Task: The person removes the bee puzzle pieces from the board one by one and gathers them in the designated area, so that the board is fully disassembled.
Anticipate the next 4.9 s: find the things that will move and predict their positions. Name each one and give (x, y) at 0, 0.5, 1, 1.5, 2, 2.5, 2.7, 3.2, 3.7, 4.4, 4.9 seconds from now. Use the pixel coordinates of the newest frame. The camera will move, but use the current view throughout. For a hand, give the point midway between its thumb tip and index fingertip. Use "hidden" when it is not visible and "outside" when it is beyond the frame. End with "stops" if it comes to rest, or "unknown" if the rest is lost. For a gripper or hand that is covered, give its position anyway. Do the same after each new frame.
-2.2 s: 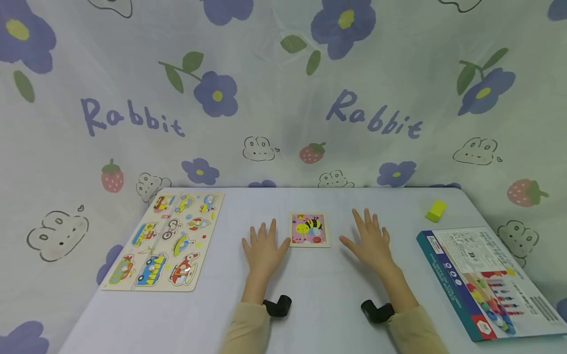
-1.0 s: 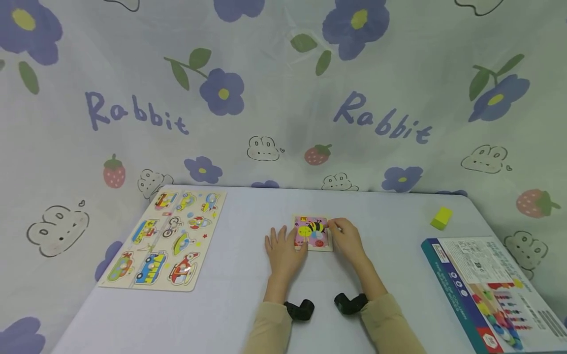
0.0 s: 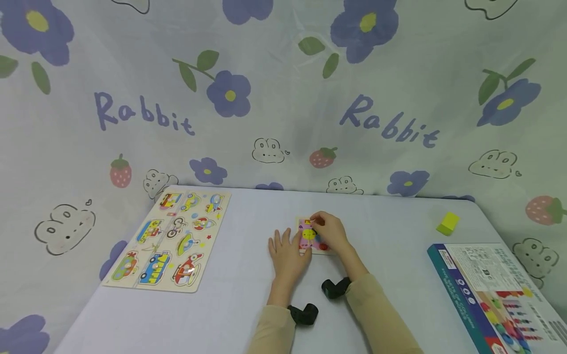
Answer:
pink corner puzzle piece with yellow mark: (306, 224) (306, 224) (305, 224) (304, 224) (304, 223) (304, 222) (305, 220) (313, 216) (336, 215) (347, 217) (348, 219)
right hand: (306, 223) (301, 226) (298, 227) (298, 228) (298, 226) (297, 225) (297, 225) (307, 217) (335, 216) (348, 217) (349, 218)

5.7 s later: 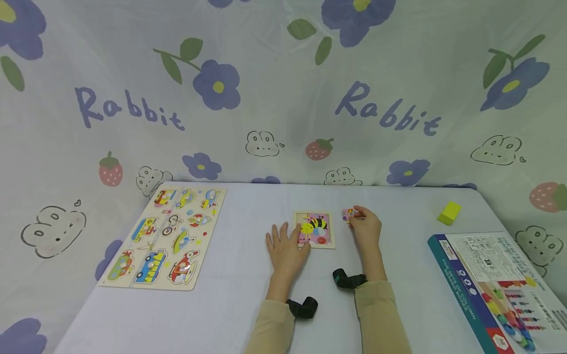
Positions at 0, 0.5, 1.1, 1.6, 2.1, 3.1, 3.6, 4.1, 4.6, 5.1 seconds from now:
right hand: (349, 213) (350, 213) (343, 208) (320, 210) (305, 214) (301, 221) (302, 220) (307, 215) (309, 214) (314, 212)

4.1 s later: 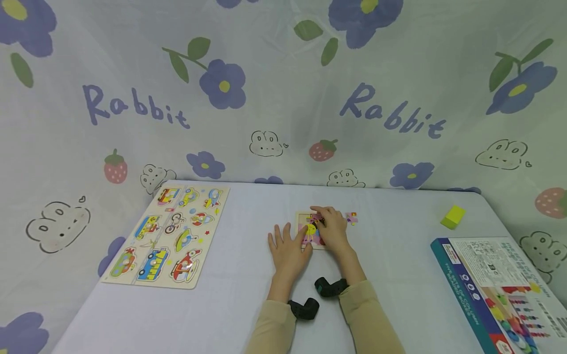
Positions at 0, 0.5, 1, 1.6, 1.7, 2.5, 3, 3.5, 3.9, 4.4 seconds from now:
pink puzzle piece with bee antennae: (316, 217) (318, 218) (319, 214) (326, 212) (329, 211) (356, 209) (365, 212) (366, 215) stops
right hand: (309, 216) (312, 214) (316, 213) (327, 209) (331, 209) (359, 209) (370, 211) stops

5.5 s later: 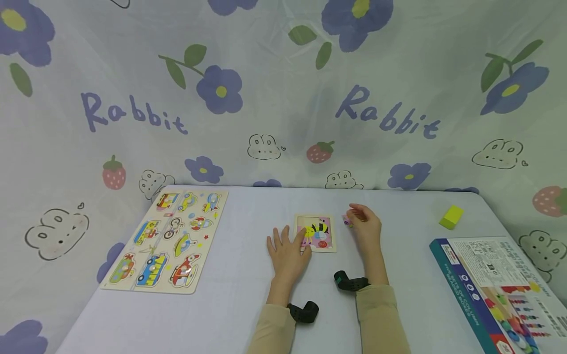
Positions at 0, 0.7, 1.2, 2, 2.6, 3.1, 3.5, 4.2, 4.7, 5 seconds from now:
pink corner puzzle piece with bee stripes: (325, 223) (325, 223) (325, 223) (326, 224) (326, 224) (327, 223) (328, 222) (344, 207) (364, 206) (374, 210)
right hand: (345, 210) (330, 215) (319, 223) (318, 227) (317, 228) (318, 226) (318, 223) (342, 206) (367, 205) (377, 208)

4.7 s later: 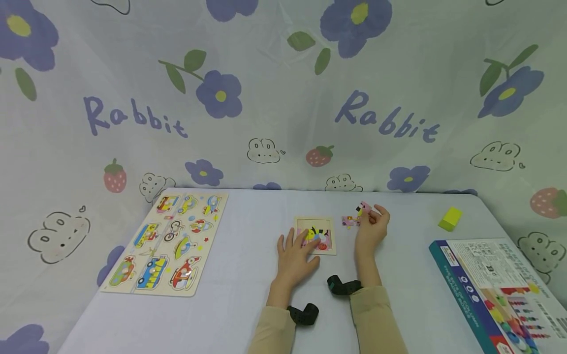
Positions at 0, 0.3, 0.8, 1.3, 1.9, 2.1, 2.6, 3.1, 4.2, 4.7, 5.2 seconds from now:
pink corner puzzle piece with bee stripes: (363, 208) (373, 212) (380, 218) (376, 222) stops
right hand: (367, 207) (377, 210) (385, 217) (382, 221) (382, 219) (369, 212) (346, 209) (314, 215) (302, 232) (299, 236) (298, 236)

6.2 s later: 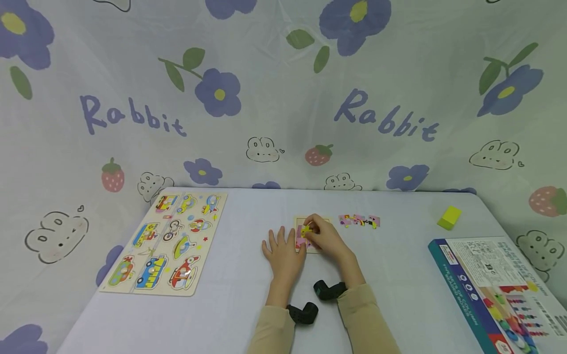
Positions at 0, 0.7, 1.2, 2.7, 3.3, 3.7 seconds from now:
puzzle piece with yellow bee face: (304, 230) (321, 215) (329, 213) (348, 227) stops
right hand: (300, 231) (319, 215) (329, 213) (350, 225) (351, 224) (342, 220)

